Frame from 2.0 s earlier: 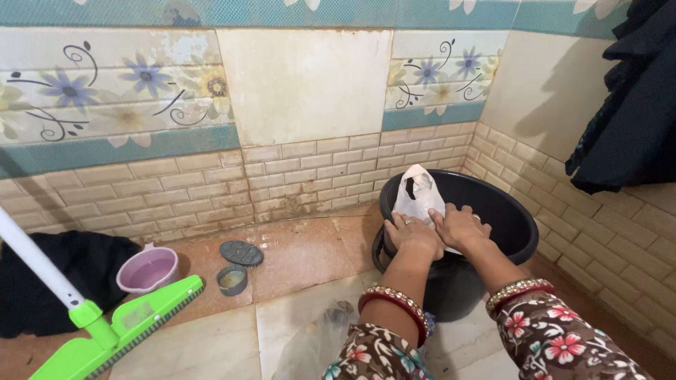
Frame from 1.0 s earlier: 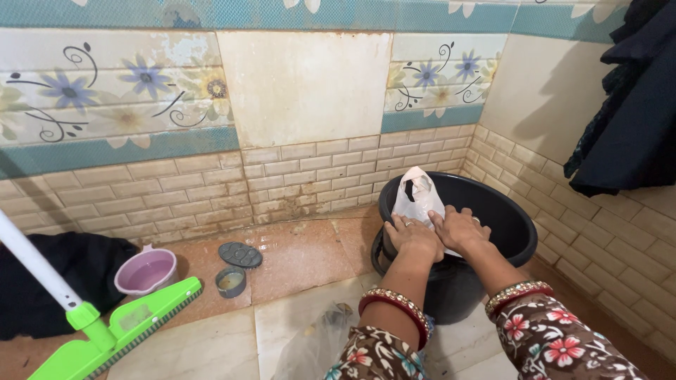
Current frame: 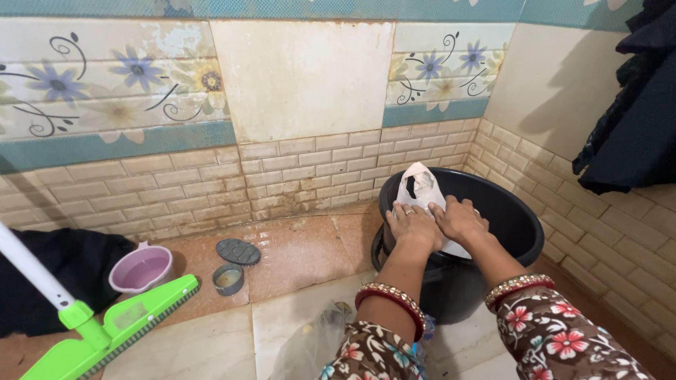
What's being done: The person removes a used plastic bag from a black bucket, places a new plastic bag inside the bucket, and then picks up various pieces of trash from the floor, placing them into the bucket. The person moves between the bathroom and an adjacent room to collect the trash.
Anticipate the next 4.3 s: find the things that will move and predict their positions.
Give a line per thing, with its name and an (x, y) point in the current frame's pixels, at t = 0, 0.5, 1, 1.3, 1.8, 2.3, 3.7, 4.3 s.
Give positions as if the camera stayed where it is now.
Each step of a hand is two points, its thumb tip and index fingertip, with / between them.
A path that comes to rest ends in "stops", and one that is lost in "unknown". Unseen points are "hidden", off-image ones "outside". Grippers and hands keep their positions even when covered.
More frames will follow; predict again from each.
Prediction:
pale pink plastic bag: (421, 201) (422, 201) (429, 203) (430, 206) (431, 206) (436, 203) (465, 169) (469, 154)
left hand: (431, 230)/(412, 204) (435, 221)/(417, 199) (438, 229)/(419, 199) (444, 229)/(419, 202) (449, 236)/(420, 209) (456, 230)/(423, 203) (485, 198)/(476, 174) (483, 185)/(479, 156)
right hand: (430, 205)/(448, 207) (428, 211)/(441, 195) (441, 215)/(463, 201) (441, 217)/(466, 206) (440, 220)/(451, 218) (444, 209)/(458, 210) (490, 165)/(501, 159) (500, 141)/(509, 138)

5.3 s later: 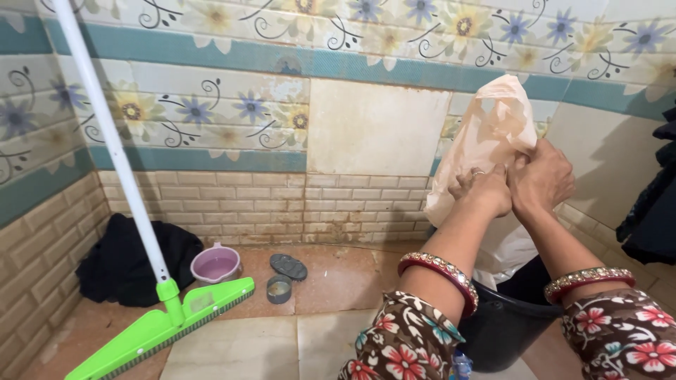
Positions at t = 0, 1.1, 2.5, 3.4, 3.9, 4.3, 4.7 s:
pale pink plastic bag: (488, 167) outside (265, 192) (268, 193) (206, 208) (177, 172) (130, 162)
left hand: (500, 196)/(500, 166) (361, 183)/(353, 153) (327, 224)/(315, 195) (326, 210)/(321, 191) (269, 205)/(258, 182) (201, 176)/(183, 160) (158, 165)/(127, 149)
right hand: (522, 154)/(530, 152) (366, 139)/(375, 140) (335, 189)/(347, 188) (331, 186)/(344, 185) (268, 174)/(282, 172) (192, 150)/(205, 147) (141, 141)/(149, 142)

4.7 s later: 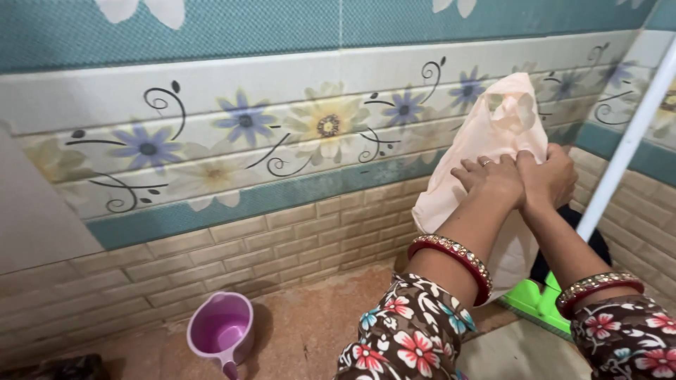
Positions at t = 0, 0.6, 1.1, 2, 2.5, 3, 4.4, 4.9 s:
pale pink plastic bag: (488, 174) (450, 207) (451, 227) (259, 298) stops
left hand: (516, 195)/(500, 157) (468, 222)/(458, 188) (476, 237)/(458, 196) outside unknown
right hand: (522, 155)/(535, 157) (473, 196)/(479, 196) (470, 207)/(474, 213) outside outside unknown

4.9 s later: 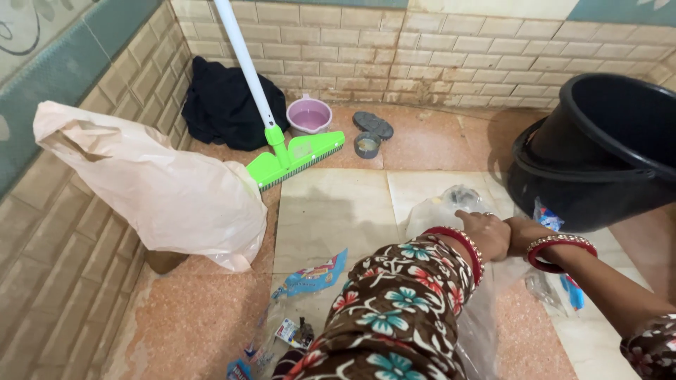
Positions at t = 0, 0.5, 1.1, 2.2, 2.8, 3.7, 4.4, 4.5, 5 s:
clear plastic bag: (475, 274) (529, 246) (573, 167) (636, 135) outside outside outside outside outside
left hand: (495, 258)/(497, 230) (538, 212)/(516, 144) (512, 134)/(514, 119) (585, 42)/(550, 3) outside outside (657, 46)/outside (629, 61)/(654, 1) (582, 107)/(585, 42)
right hand: (497, 257)/(502, 240) (564, 149)/(564, 156) (597, 88)/(604, 103) (588, 68)/(574, 95) outside outside outside outside outside

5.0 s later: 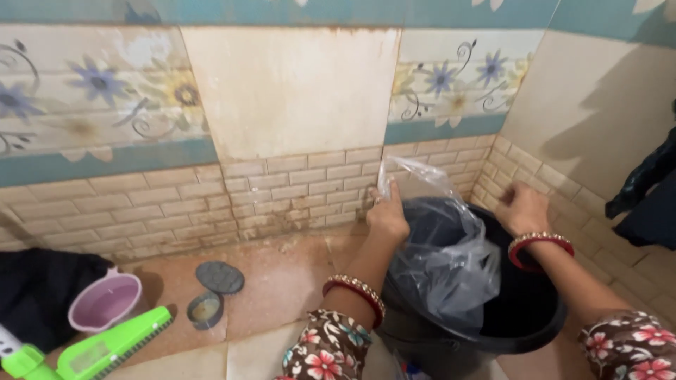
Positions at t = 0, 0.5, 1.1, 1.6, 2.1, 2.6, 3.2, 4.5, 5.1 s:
clear plastic bag: (441, 253) (452, 261) (460, 260) (464, 254) (470, 266) (467, 268) (467, 269) (463, 259) (465, 260)
left hand: (406, 240)/(388, 177) (419, 230)/(421, 213) (408, 236)/(409, 213) (425, 272)/(439, 216) (431, 314)/(426, 234) (450, 325)/(439, 251) (441, 257)/(445, 242) (472, 311)/(467, 287) (481, 319)/(467, 311)
right hand: (500, 209)/(501, 199) (479, 271)/(466, 243) (517, 256)/(498, 237) (459, 302)/(454, 283) (508, 340)/(504, 332) (495, 321)/(502, 316) (484, 277)/(480, 256) (477, 315)/(467, 293) (490, 317)/(495, 310)

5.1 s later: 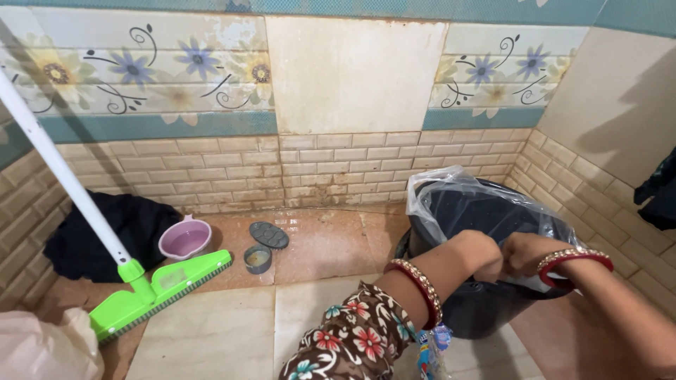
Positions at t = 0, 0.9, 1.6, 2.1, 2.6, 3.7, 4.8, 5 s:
blue printed plastic wrapper: (431, 353) (431, 353) (431, 353) (431, 353) outside (415, 290) (510, 130) (551, 131)
left hand: (498, 278)/(486, 273) (419, 202)/(418, 193) (412, 295)/(411, 288) (419, 331)/(422, 328) (418, 348)/(414, 337) (395, 270)/(388, 232) (498, 135)/(478, 113) (537, 142)/(502, 112)
right hand: (506, 275)/(512, 271) (412, 200)/(415, 183) (413, 289)/(414, 285) (420, 326)/(423, 326) (426, 352)/(430, 356) (392, 240)/(389, 240) (504, 139)/(509, 118) (545, 139)/(553, 122)

